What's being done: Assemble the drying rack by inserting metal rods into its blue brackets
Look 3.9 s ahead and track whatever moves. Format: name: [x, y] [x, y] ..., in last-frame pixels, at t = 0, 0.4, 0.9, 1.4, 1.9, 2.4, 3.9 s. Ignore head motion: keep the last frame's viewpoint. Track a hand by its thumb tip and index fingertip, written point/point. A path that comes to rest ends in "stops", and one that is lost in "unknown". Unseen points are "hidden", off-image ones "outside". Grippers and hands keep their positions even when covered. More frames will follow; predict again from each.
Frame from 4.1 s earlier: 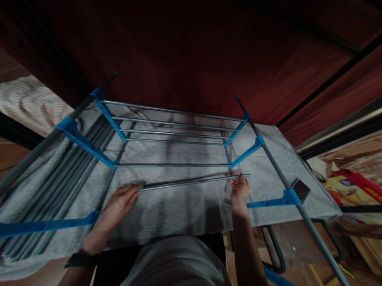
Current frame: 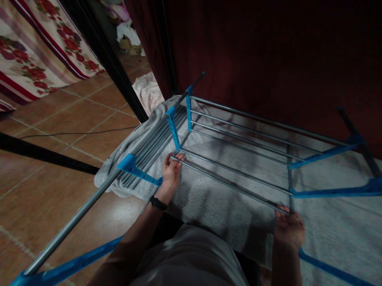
gray metal rod: [228, 184] [227, 183] [226, 182] [227, 183] [225, 180] [225, 179] [215, 178]
left hand: [179, 158]/[173, 155] [182, 157]/[178, 158] [194, 162]/[191, 165] [205, 170]/[200, 168] [208, 171]/[201, 171] [208, 171]/[202, 170] [222, 183]/[217, 180]

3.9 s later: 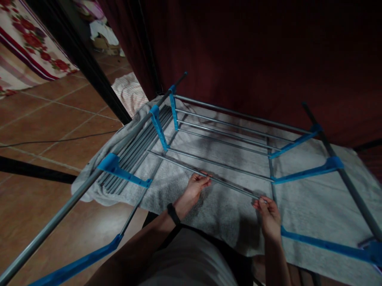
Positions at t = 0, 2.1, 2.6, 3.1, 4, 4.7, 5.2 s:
gray metal rod: [204, 175] [209, 182] [209, 182] [209, 181] [202, 176] stops
left hand: [211, 178]/[206, 176] [164, 157]/[164, 159] [165, 158]/[165, 160] [166, 156]/[166, 158] [193, 168]/[190, 169] [199, 170]/[192, 176] [201, 174]/[195, 175]

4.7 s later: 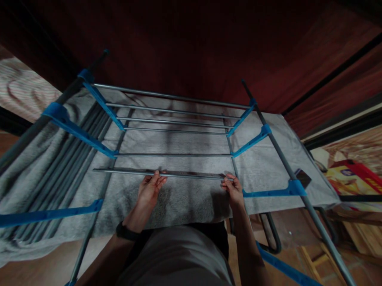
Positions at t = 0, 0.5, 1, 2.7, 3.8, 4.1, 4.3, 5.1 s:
gray metal rod: [167, 174] [167, 175] [168, 174] [175, 167] [153, 144] stops
left hand: [161, 170]/[154, 178] [164, 173]/[157, 176] [166, 174]/[158, 176] [199, 181]/[195, 177] [199, 183]/[194, 176] [196, 182]/[192, 176] [195, 181]/[190, 175] [190, 175]/[186, 171]

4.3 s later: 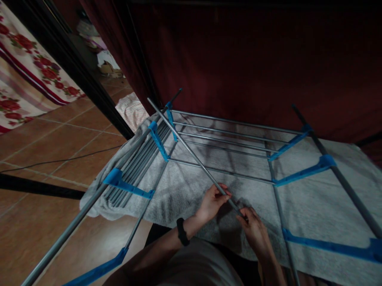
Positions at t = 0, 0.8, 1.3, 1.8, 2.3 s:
gray metal rod: [196, 157] [197, 157] [207, 171] [211, 178] [211, 184]
left hand: [232, 197]/[226, 190] [227, 189]/[223, 184] [210, 169]/[206, 165] [191, 159]/[190, 158] [168, 155]/[169, 156]
right hand: [240, 215]/[239, 215] [242, 217]/[238, 212] [260, 222]/[260, 218] [268, 222]/[268, 219] [267, 218]/[268, 218]

